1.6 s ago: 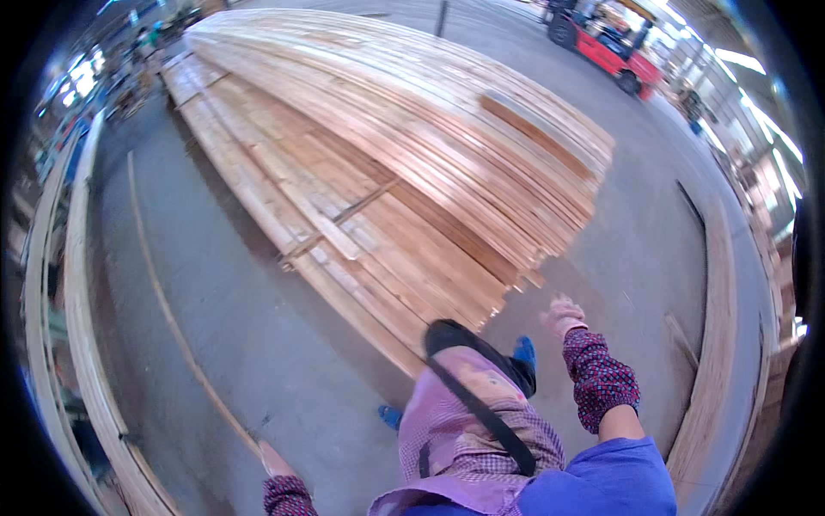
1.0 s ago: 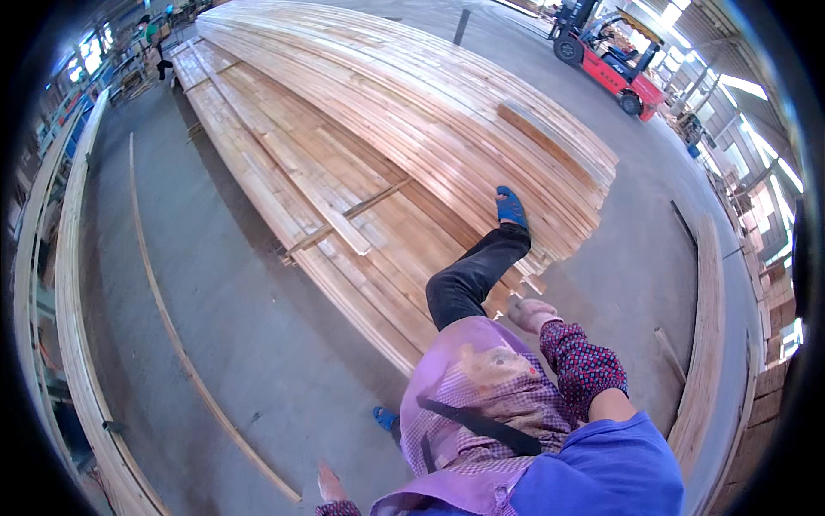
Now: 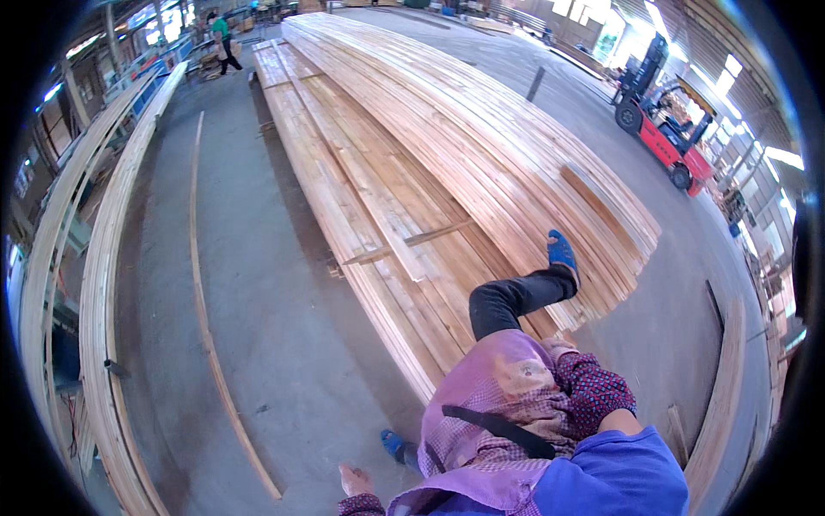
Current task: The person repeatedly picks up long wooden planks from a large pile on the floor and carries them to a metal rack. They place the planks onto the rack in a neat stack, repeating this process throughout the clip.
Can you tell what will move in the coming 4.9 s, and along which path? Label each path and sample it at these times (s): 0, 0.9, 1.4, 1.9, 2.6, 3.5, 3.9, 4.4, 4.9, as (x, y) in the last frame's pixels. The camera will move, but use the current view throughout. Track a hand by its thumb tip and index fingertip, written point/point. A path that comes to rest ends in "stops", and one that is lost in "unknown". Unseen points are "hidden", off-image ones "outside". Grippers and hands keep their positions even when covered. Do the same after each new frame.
bundle of long wooden planks: (95, 252) (95, 252) (95, 252) (99, 382) (97, 388) (87, 383) (84, 377) (60, 394) (62, 404)
left hand: (342, 463)/(355, 466) (318, 508)/(325, 511) outside (142, 509)/(151, 507) (125, 497)/(139, 495) (128, 494)/(144, 490) (125, 492)/(137, 486) unknown
right hand: (534, 358)/(539, 355) (391, 387)/(400, 377) (238, 461)/(247, 454) outside outside outside outside outside outside

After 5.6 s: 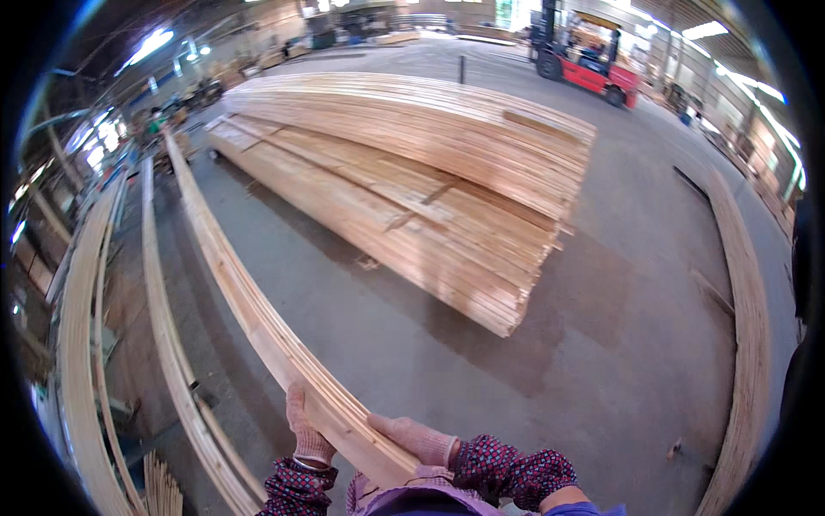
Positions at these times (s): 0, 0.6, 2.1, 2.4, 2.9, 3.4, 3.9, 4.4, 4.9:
bundle of long wooden planks: (247, 299) (378, 178) (498, 134) (494, 133) (469, 136) (460, 131) (444, 129) (435, 144) (435, 144)
left hand: (292, 385)/(318, 377) (438, 241)/(451, 245) (547, 171)/(543, 177) (557, 178)/(551, 174) (557, 163)/(555, 173) (537, 158)/(524, 175) (482, 206)/(478, 211) (377, 317)/(372, 322) (375, 282)/(376, 285)
right hand: (370, 418)/(364, 442) (504, 264)/(499, 284) (580, 167)/(582, 170) (568, 176)/(574, 164) (568, 187)/(574, 168) (567, 185)/(573, 164) (554, 173)/(560, 155) (560, 168)/(563, 157) (560, 165)/(563, 163)

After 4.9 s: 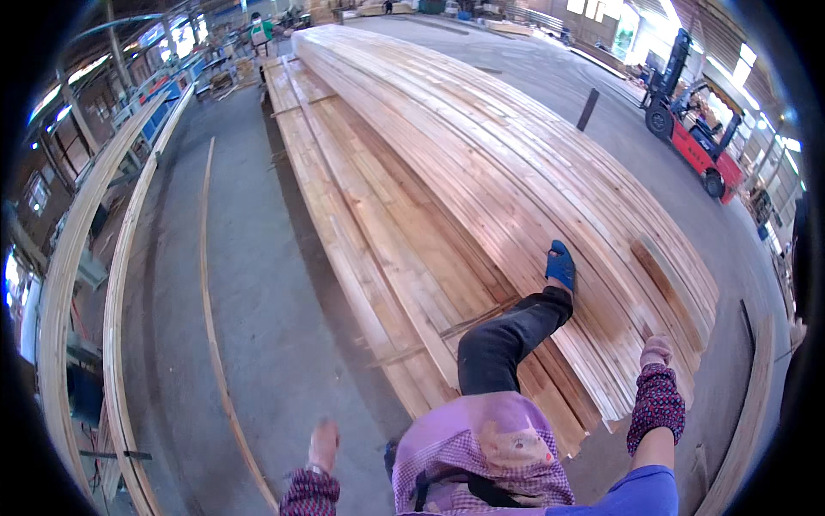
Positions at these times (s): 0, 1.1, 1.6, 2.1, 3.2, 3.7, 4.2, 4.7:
left hand: (336, 434)/(337, 435) (217, 298)/(218, 289) (208, 312)/(203, 321) (224, 244)/(222, 250) (238, 243)/(237, 242) (254, 205)/(255, 208) (245, 272)/(245, 283) (264, 312)/(267, 314)
right hand: (655, 347)/(660, 345) (618, 310)/(640, 307) (493, 169)/(503, 170) (495, 171)/(508, 168) (507, 172)/(518, 171) (510, 178)/(520, 180) (514, 182)/(523, 183) (394, 187)/(401, 188)

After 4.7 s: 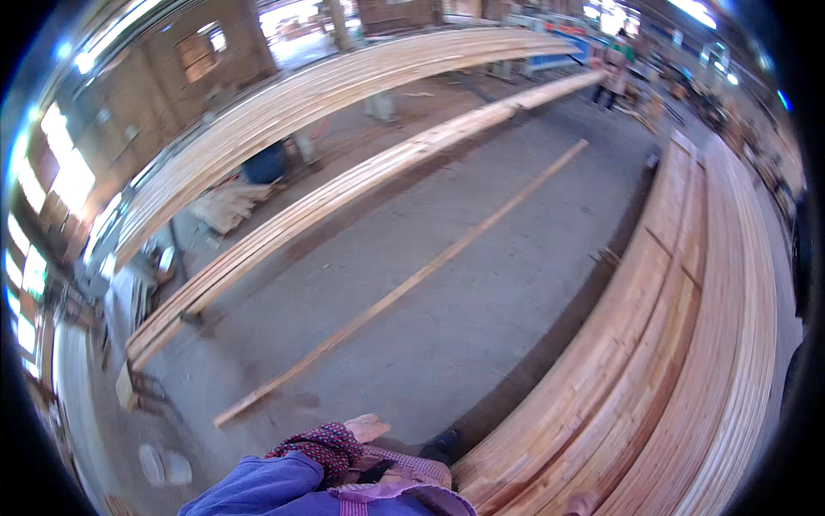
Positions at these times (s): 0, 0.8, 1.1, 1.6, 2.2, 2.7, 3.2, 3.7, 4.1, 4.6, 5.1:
bundle of long wooden planks: (342, 191) (342, 191) (342, 191) (193, 284) (186, 279) (165, 264) (170, 305) (227, 433) outside outside outside
left hand: (379, 433)/(383, 430) (235, 471)/(238, 473) (182, 414)/(185, 416) (157, 331)/(157, 329) (155, 331)/(166, 346) (116, 296)/(129, 309) (97, 345)/(112, 358) (154, 467)/(177, 477) outside outside outside
right hand: (587, 485)/(589, 487) (271, 412)/(285, 405) (236, 390)/(250, 386) (197, 385)/(198, 379) (159, 352)/(161, 357) (118, 309)/(126, 322) (106, 362)/(122, 363) (152, 493)/(160, 481) outside outside outside

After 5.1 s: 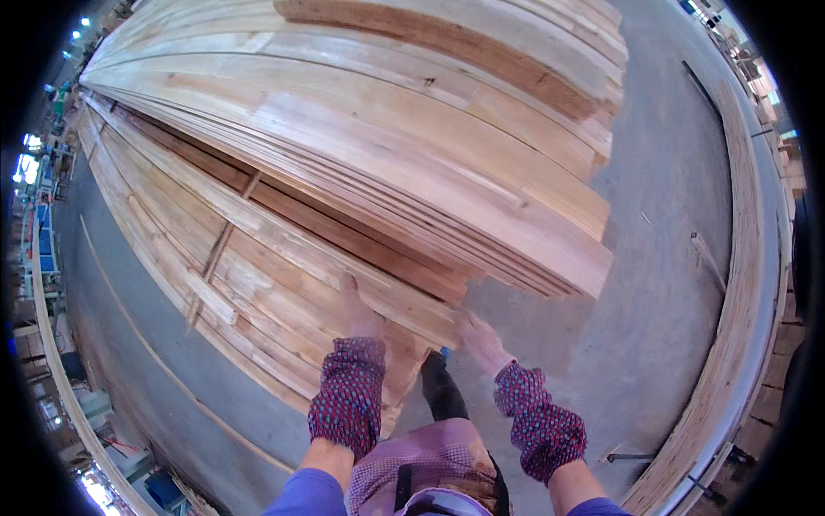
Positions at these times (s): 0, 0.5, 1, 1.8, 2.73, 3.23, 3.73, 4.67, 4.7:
bundle of long wooden planks: (271, 235) (302, 265) (292, 196) (217, 184) (217, 184) hidden hidden hidden hidden
bundle of long wooden planks: outside outside outside outside outside outside outside (153, 506) (153, 506)
left hand: (340, 281)/(349, 272) (371, 273)/(376, 269) (385, 244)/(392, 237) (418, 327)/(428, 323) outside outside outside outside outside
right hand: (457, 319)/(456, 314) (461, 317)/(481, 299) (508, 276)/(490, 274) (492, 316)/(461, 322) (274, 468)/(284, 477) (232, 483)/(239, 483) outside outside outside

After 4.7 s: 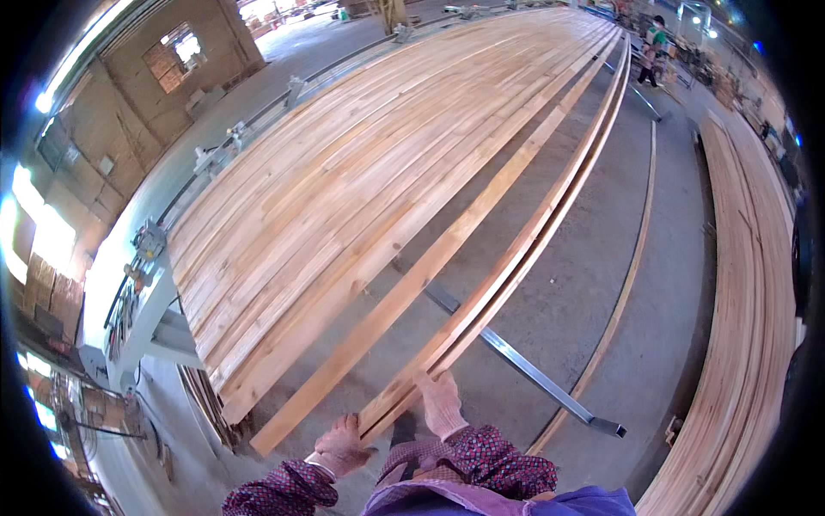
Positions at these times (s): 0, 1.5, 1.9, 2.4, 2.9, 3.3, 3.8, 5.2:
bundle of long wooden planks: (526, 254) (528, 241) (531, 245) (529, 246) (523, 240) (527, 237) (512, 288) hidden
left hand: (369, 452)/(356, 422) (373, 416)/(358, 385) (311, 370)/(304, 338) (313, 350)/(302, 315) (354, 412)/(351, 376) (373, 383)/(387, 392) (399, 390)/(414, 397) outside
right hand: (420, 374)/(426, 372) (420, 354)/(419, 357) (421, 351)/(418, 356) (429, 354)/(424, 358) (423, 353)/(419, 353) (434, 351)/(427, 354) (387, 430)/(389, 423) unknown

